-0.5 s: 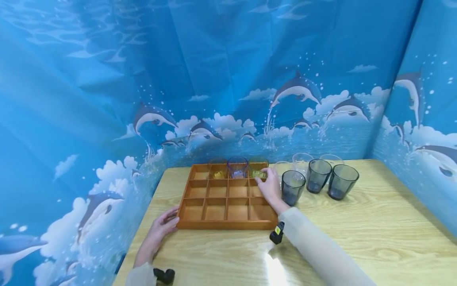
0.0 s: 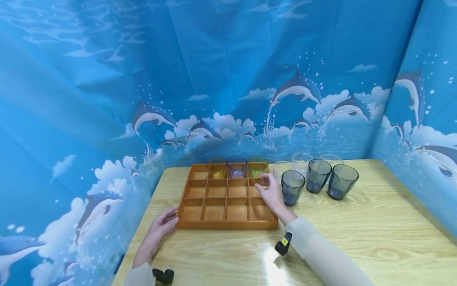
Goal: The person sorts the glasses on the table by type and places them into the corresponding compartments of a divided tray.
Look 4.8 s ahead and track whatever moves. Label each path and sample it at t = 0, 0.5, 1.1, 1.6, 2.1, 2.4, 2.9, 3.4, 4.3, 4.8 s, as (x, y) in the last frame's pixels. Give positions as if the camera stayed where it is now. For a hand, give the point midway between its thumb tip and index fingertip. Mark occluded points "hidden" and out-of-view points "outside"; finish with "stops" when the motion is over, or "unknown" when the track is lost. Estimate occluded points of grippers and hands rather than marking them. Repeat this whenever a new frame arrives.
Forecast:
right hand: (257, 181) (261, 186) (278, 196) (297, 192) (300, 187) (299, 185) (295, 183) (293, 182) (296, 187) (294, 187)

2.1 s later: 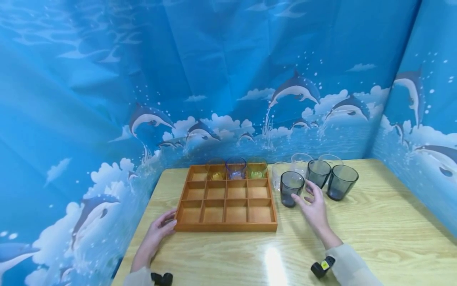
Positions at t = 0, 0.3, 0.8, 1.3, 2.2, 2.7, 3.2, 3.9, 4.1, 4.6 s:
right hand: (299, 188) (298, 186) (294, 184) (293, 183) (295, 188) (293, 188) (290, 190) (289, 191) (288, 191) (285, 191)

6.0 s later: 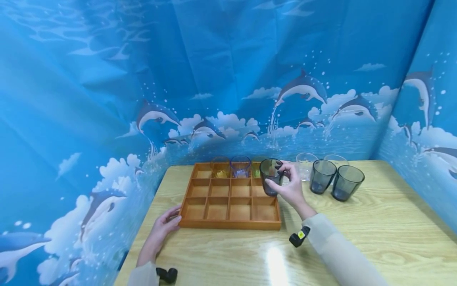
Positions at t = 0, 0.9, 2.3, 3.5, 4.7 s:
dark gray glass: (271, 176) (251, 175) (223, 174) (220, 181) (219, 182)
right hand: (274, 176) (253, 173) (223, 171) (221, 180) (228, 180)

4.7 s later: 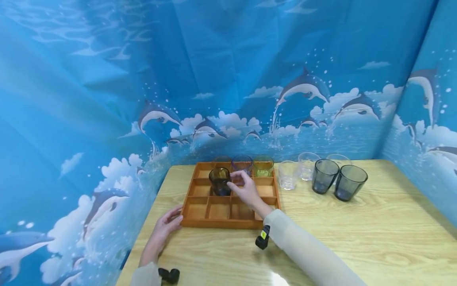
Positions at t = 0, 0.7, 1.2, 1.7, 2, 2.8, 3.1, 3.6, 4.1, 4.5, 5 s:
right hand: (229, 179) (247, 186) (270, 188) (289, 190) (302, 192) (339, 194) (350, 195) (362, 189) (362, 183) (359, 179) (355, 177)

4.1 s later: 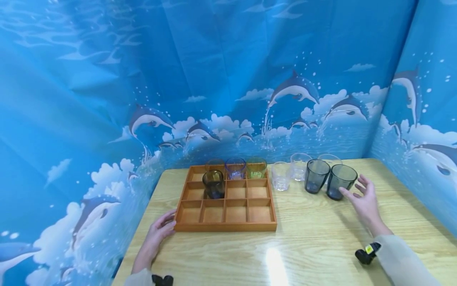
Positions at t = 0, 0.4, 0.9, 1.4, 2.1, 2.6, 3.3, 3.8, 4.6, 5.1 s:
dark gray glass: (341, 182) (340, 181) (341, 182) (341, 181) (343, 183) (341, 184) (330, 183) (319, 183) (298, 183) (285, 180)
right hand: (352, 181) (349, 178) (345, 176) (344, 174) (346, 176) (345, 178) (333, 177) (322, 177) (299, 176) (285, 174)

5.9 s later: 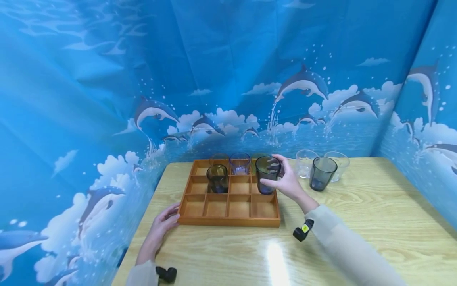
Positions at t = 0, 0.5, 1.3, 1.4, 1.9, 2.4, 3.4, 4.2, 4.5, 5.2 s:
dark gray glass: (267, 175) (255, 171) (241, 171) (240, 172) (241, 176) stops
right hand: (267, 167) (254, 164) (239, 162) (238, 163) (240, 167) (241, 172) (248, 175) (261, 179) (268, 181) (288, 184)

